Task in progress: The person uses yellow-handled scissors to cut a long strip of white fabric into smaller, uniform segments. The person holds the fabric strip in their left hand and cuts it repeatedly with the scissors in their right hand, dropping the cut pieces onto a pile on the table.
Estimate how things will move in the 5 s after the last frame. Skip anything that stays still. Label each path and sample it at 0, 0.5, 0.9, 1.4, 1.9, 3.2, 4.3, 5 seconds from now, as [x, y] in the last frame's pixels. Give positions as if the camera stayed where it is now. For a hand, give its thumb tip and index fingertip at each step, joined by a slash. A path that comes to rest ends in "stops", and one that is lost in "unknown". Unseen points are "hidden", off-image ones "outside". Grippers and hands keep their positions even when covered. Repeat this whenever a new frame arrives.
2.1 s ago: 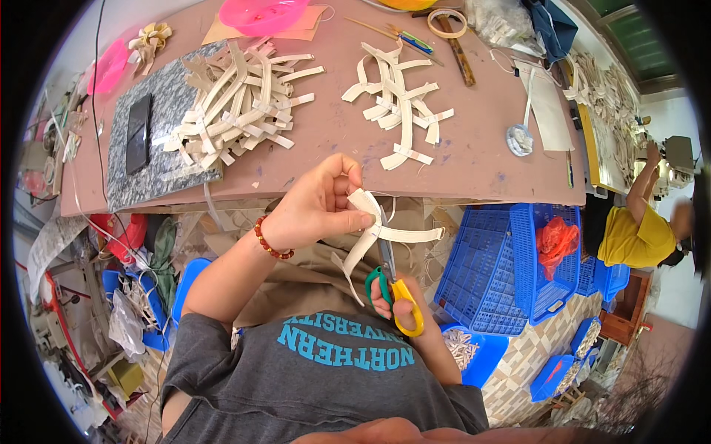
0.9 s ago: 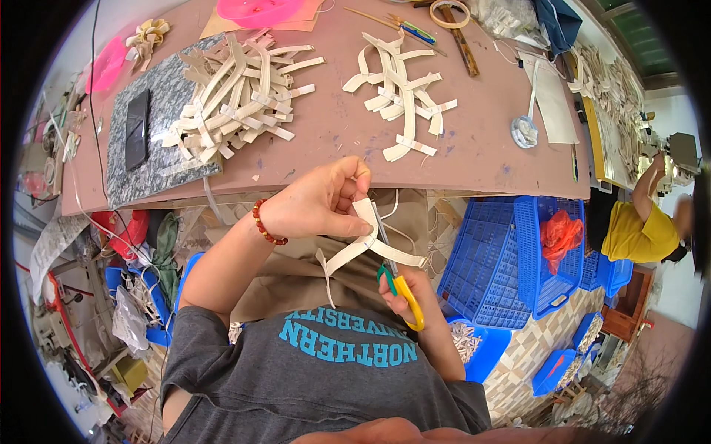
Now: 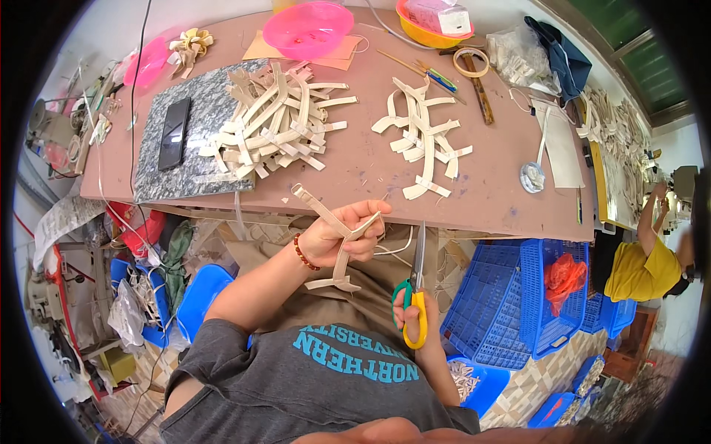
yellow and green handled scissors: [417, 289] [411, 289] [409, 289] [431, 281] [429, 288] [400, 286] [403, 298] [404, 303]
branched white fabric strap: [344, 246] [344, 247] [344, 248] [276, 98] hidden hidden hidden hidden
branched white fabric strap: [428, 142] [428, 142] [428, 142] [428, 142] [430, 141] [362, 197] [373, 201] [379, 207]
left hand: [359, 223]/[389, 208] [361, 225]/[387, 211] [366, 228]/[386, 212] [289, 75]/[287, 51] [423, 182]/[416, 149] [381, 217]/[384, 196] [382, 237]/[389, 220] [383, 255]/[393, 240]
right hand: [410, 308]/[399, 305] [401, 304]/[396, 303] [396, 305]/[394, 303] [420, 292]/[413, 295] [414, 301]/[413, 301] [399, 303]/[384, 300] [402, 317]/[389, 319] [400, 322]/[393, 321]

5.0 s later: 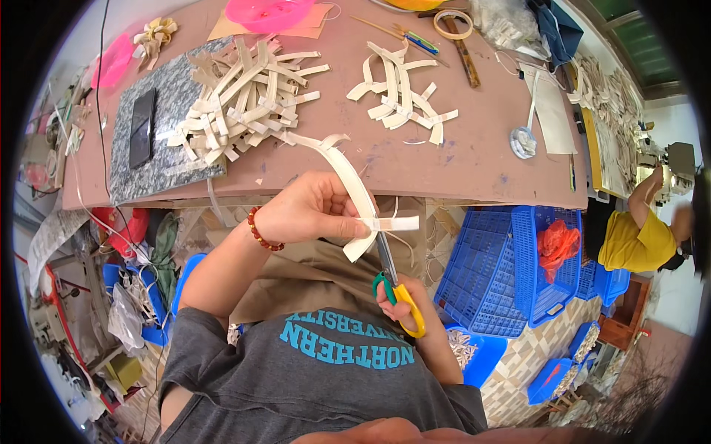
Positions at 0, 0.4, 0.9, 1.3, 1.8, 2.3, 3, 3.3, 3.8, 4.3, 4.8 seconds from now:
branched white fabric strap: [352, 183] [358, 186] [352, 182] [354, 183] [356, 186] [360, 184] [367, 200] [371, 208] [375, 224] [374, 230] [368, 231]
left hand: [365, 234]/[374, 216] [367, 225]/[376, 209] [367, 219]/[376, 200] [367, 221]/[376, 202] [367, 227]/[376, 207] [361, 202]/[371, 178] [368, 221]/[380, 197] [371, 227]/[383, 205] [366, 218]/[375, 196] [368, 224]/[380, 204] [364, 205]/[370, 184]
right hand: [390, 303]/[383, 300] [384, 302]/[384, 297] [378, 295]/[376, 293] [384, 298]/[377, 297] [379, 298]/[376, 297] [380, 296]/[377, 295] [386, 300]/[375, 299] [386, 298]/[374, 295] [384, 297]/[369, 283] [388, 299]/[368, 280] [377, 292]/[375, 293]

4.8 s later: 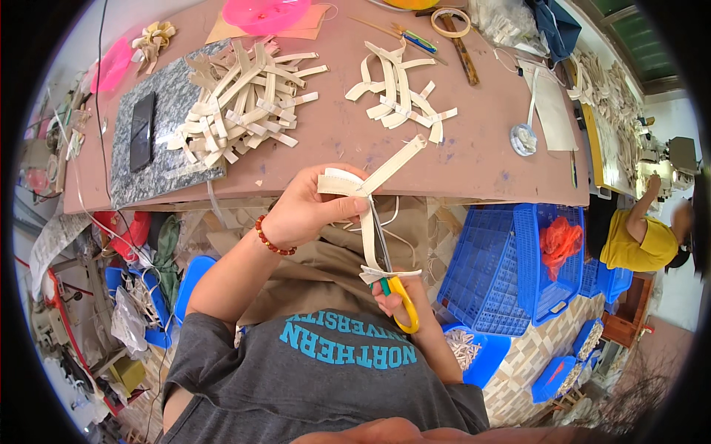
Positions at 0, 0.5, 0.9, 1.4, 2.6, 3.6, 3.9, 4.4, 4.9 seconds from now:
yellow and green handled scissors: [390, 275] [388, 276] [384, 277] [386, 282] [389, 275] [391, 275] [390, 275] [395, 269] [410, 263]
branched white fabric strap: [368, 231] [362, 235] [359, 238] [354, 248] [355, 245] [352, 247] [348, 246] [325, 239] [299, 197]
left hand: [363, 205]/[370, 183] [362, 213]/[372, 193] [350, 215]/[343, 216] [341, 230]/[336, 238] [366, 223]/[353, 191] [368, 222]/[351, 197] [365, 224]/[348, 195] [343, 201]/[343, 189] [306, 157]/[309, 155]
right hand: [378, 292]/[376, 293] [378, 297]/[379, 299] [367, 302]/[377, 295] [366, 309]/[390, 286] [384, 297]/[375, 289] [392, 298]/[379, 297] [388, 298]/[378, 298] [404, 294]/[379, 291] [420, 287]/[393, 279]

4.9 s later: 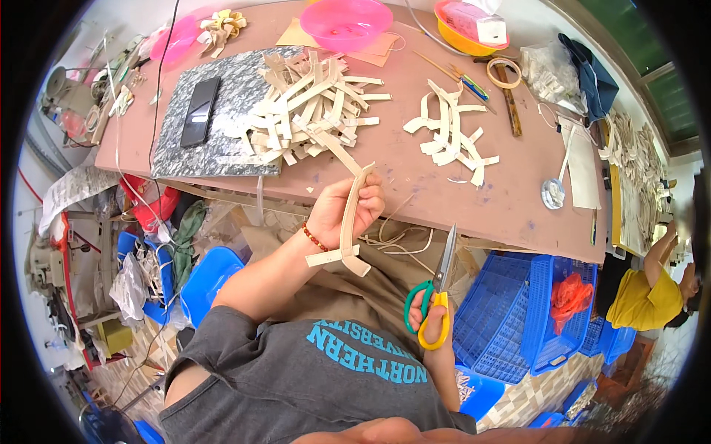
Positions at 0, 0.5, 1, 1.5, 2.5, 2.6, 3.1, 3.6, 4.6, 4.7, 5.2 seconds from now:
branched white fabric strap: [350, 211] [284, 112] hidden hidden hidden hidden hidden hidden hidden hidden hidden
branched white fabric strap: [455, 122] [455, 122] [458, 123] [438, 133] [415, 187] [416, 188] [416, 193] [419, 194] [424, 197] stops
left hand: [364, 176]/[366, 175] [287, 61]/[286, 59] [462, 155]/[447, 141] [441, 155]/[438, 138] [425, 211]/[430, 197] [427, 212]/[432, 198] [426, 217]/[431, 203] [427, 217]/[432, 207] [428, 228]/[433, 217] stops
right hand: [444, 313]/[417, 304] [447, 309]/[421, 303] [427, 305]/[411, 304] [427, 299]/[413, 297] [421, 303]/[405, 298] [421, 303]/[405, 299] [421, 307]/[406, 297] [424, 310]/[405, 302] [443, 327]/[404, 309] [443, 326]/[404, 310] [428, 319]/[411, 318]

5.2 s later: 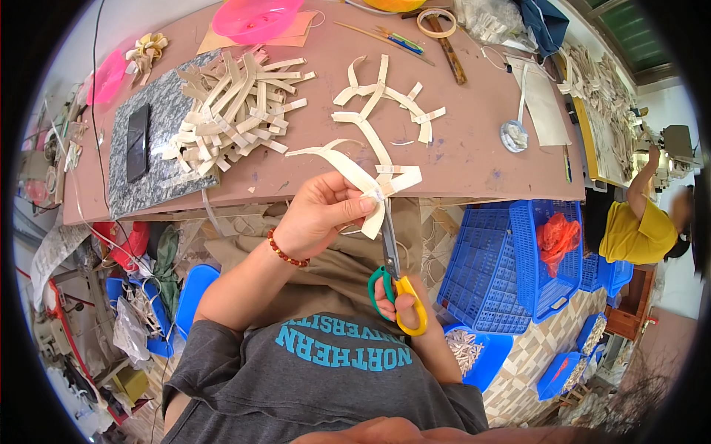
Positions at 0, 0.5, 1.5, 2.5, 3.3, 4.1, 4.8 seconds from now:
branched white fabric strap: [351, 171] [354, 179] [352, 185] [363, 181] [366, 187] stops
left hand: [368, 202]/[374, 190] [367, 219]/[377, 208] [363, 230]/[377, 219] [358, 223]/[363, 234] [372, 226]/[363, 216] [373, 231]/[364, 217] [372, 236]/[365, 217]
right hand: [395, 297]/[381, 298] [400, 301]/[381, 297] [387, 302]/[381, 304] [368, 293]/[385, 278] [361, 291]/[393, 272] stops

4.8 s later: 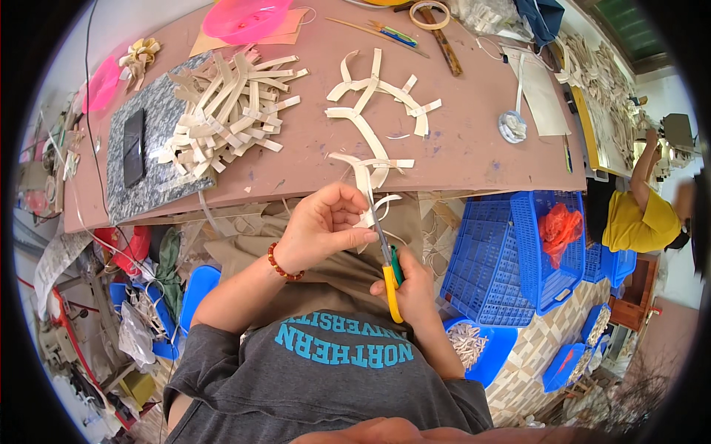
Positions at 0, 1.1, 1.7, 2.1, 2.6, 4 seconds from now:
yellow and green handled scissors: [389, 263] [418, 260] [446, 237] [446, 246] [427, 275] [417, 281]
branched white fabric strap: [363, 185] [361, 178] [371, 199] [367, 207] [359, 181] [370, 185]
left hand: [369, 233]/[362, 213] [368, 218]/[361, 210] [379, 240]/[378, 233] [388, 246]/[393, 232] [374, 237]/[378, 221] [371, 224]/[378, 205]
right hand: [364, 284]/[395, 265] [384, 283]/[399, 266] [405, 236]/[415, 234] [403, 247]/[410, 245] [403, 295]/[432, 275] [396, 300]/[420, 283]

